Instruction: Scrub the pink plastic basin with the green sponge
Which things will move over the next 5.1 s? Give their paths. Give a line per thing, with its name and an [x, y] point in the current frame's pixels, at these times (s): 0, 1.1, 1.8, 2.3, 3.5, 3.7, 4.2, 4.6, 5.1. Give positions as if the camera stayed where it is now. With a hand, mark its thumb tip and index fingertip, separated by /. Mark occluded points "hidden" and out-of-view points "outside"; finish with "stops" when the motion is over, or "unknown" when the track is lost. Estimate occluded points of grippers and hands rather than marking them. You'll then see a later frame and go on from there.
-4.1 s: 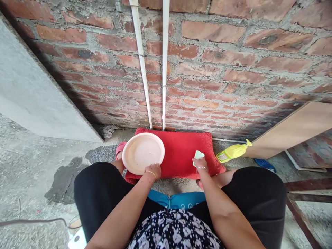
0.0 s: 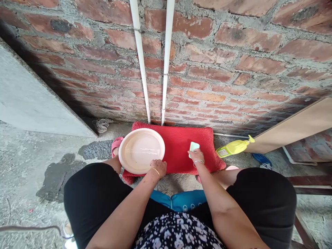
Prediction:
pale green sponge: [194, 148] [200, 145] [199, 143] [199, 142] [195, 140] [167, 135] [199, 139] [200, 139] [167, 132]
right hand: [189, 151]/[194, 151] [190, 147]/[195, 147] [194, 147]/[199, 146] [194, 145]/[199, 145] [190, 143]/[195, 144] [165, 141]/[168, 139] [194, 142]/[199, 141] [190, 140]/[195, 140] [166, 139]/[169, 135]

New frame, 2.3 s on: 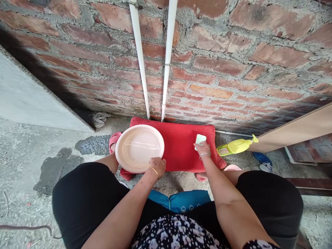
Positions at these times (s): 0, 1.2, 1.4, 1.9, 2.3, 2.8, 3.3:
pale green sponge: [200, 140] [197, 138] [167, 132] [200, 137] [201, 137] [166, 129] [213, 141]
right hand: [195, 144]/[200, 144] [190, 142]/[196, 142] [164, 139]/[168, 136] [195, 140]/[200, 140] [191, 138]/[195, 138] [166, 136]/[169, 132] [205, 143]/[209, 145]

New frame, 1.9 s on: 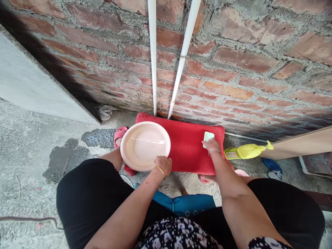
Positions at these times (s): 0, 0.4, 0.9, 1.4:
pale green sponge: [209, 138] [210, 138] [173, 128] [223, 144]
right hand: [202, 141]/[208, 141] [198, 139]/[203, 139] [172, 135]/[176, 130] [213, 146]/[217, 147]

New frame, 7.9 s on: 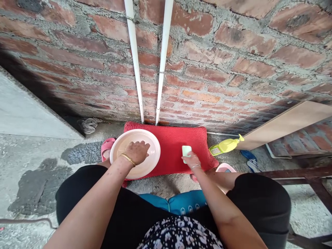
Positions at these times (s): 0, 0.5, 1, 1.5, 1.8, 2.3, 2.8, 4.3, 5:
pale green sponge: [187, 151] [186, 148] [191, 150] [211, 161] [169, 158] [186, 157] [173, 149] [177, 151] [178, 156]
left hand: [148, 154]/[147, 149] [149, 154]/[149, 149] [148, 156]/[148, 151] [149, 156]/[149, 150] [148, 156]/[148, 151] [147, 155]/[148, 150] [145, 165]/[145, 149] [143, 164]/[145, 150] [154, 156]/[155, 153]
right hand: [183, 158]/[187, 156] [183, 154]/[187, 151] [187, 156]/[191, 155] [204, 160]/[207, 162] [168, 165]/[172, 161] [184, 163]/[188, 161] [170, 157]/[174, 154] [174, 157]/[179, 153] [176, 164]/[179, 158]

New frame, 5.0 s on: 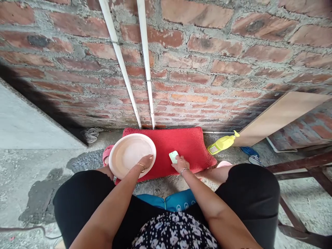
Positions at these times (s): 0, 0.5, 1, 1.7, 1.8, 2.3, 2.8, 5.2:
pale green sponge: [174, 157] [184, 156] [177, 158] [168, 164] [173, 163] [188, 159] [197, 161] hidden
left hand: [151, 158]/[153, 155] [153, 167]/[152, 158] stops
right hand: [173, 164]/[176, 159] [181, 161]/[185, 158] [176, 164]/[180, 160] [169, 171]/[171, 165] [174, 170]/[176, 164] [186, 165]/[190, 162] [193, 166]/[198, 163] unknown

